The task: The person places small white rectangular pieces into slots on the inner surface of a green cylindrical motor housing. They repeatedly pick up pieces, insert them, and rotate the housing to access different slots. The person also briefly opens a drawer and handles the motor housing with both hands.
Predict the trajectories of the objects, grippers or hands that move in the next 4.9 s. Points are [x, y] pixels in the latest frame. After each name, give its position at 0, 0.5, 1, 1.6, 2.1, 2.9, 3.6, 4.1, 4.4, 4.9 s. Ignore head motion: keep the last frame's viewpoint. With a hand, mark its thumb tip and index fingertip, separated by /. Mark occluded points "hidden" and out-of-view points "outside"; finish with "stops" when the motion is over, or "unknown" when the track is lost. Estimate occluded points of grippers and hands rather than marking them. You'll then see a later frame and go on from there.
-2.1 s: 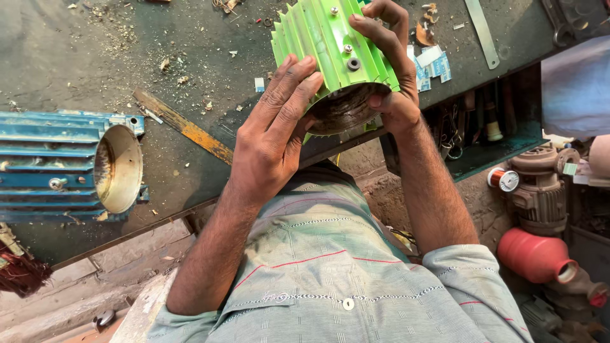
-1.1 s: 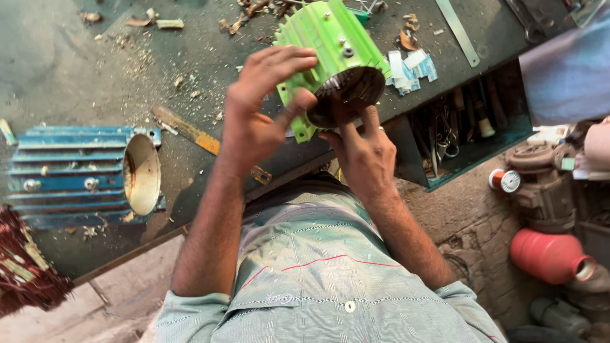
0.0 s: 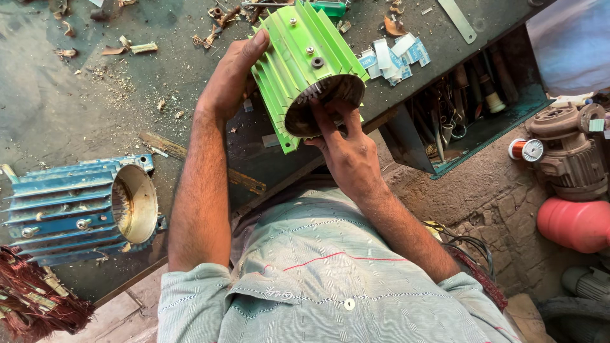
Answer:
green finned motor housing: [308, 71] [309, 74] [308, 73] [306, 76] [306, 74] [302, 68] [303, 59] stops
left hand: [260, 39]/[276, 55] [259, 41]/[265, 39] [257, 38]/[278, 44] [257, 37]/[281, 46] [255, 35]/[277, 43] [253, 21]/[276, 24] [248, 9]/[278, 22] [249, 7]/[277, 16] stops
right hand: [310, 141]/[312, 105] [310, 143]/[309, 107] [305, 144]/[305, 104] [304, 147]/[306, 106] [304, 145]/[307, 109] [301, 142]/[304, 105] [318, 106]/[317, 99] [319, 101]/[320, 101] [319, 100]/[322, 105] [314, 101]/[322, 106]

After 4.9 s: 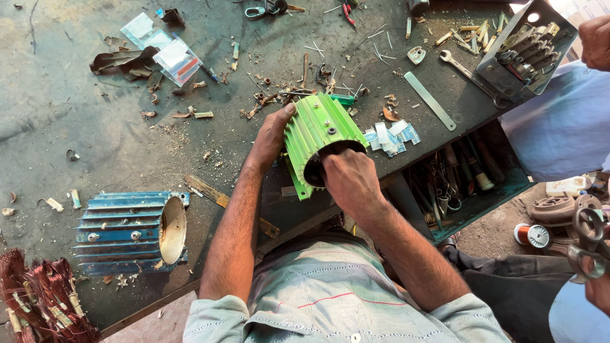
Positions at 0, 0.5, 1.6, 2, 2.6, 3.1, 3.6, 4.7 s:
left hand: [289, 106]/[305, 110] [286, 104]/[304, 109] [284, 102]/[302, 110] [280, 100]/[296, 107] stops
right hand: [331, 170]/[337, 174] [331, 169]/[335, 174] [331, 168]/[333, 174] [326, 169]/[332, 172] [328, 167]/[330, 169] [328, 166]/[330, 171] [327, 164]/[330, 171] [322, 157]/[335, 145]

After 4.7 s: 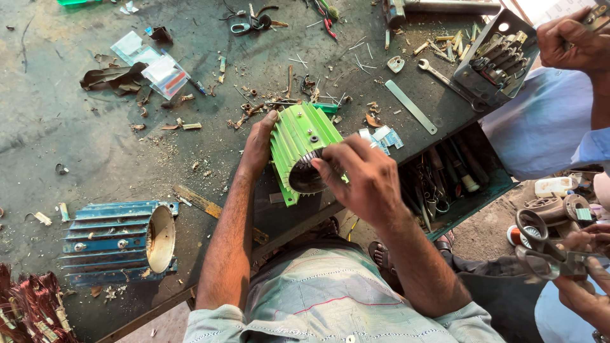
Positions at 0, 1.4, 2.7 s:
green finned motor housing: [306, 149] [287, 151] [287, 151]
large metal shears: [566, 261] [566, 261] [548, 248]
left hand: [271, 113]/[290, 122] [246, 120]/[243, 108] [455, 208]/[451, 196]
right hand: [313, 164]/[325, 153] [338, 184]/[341, 164] [472, 247]/[497, 218]

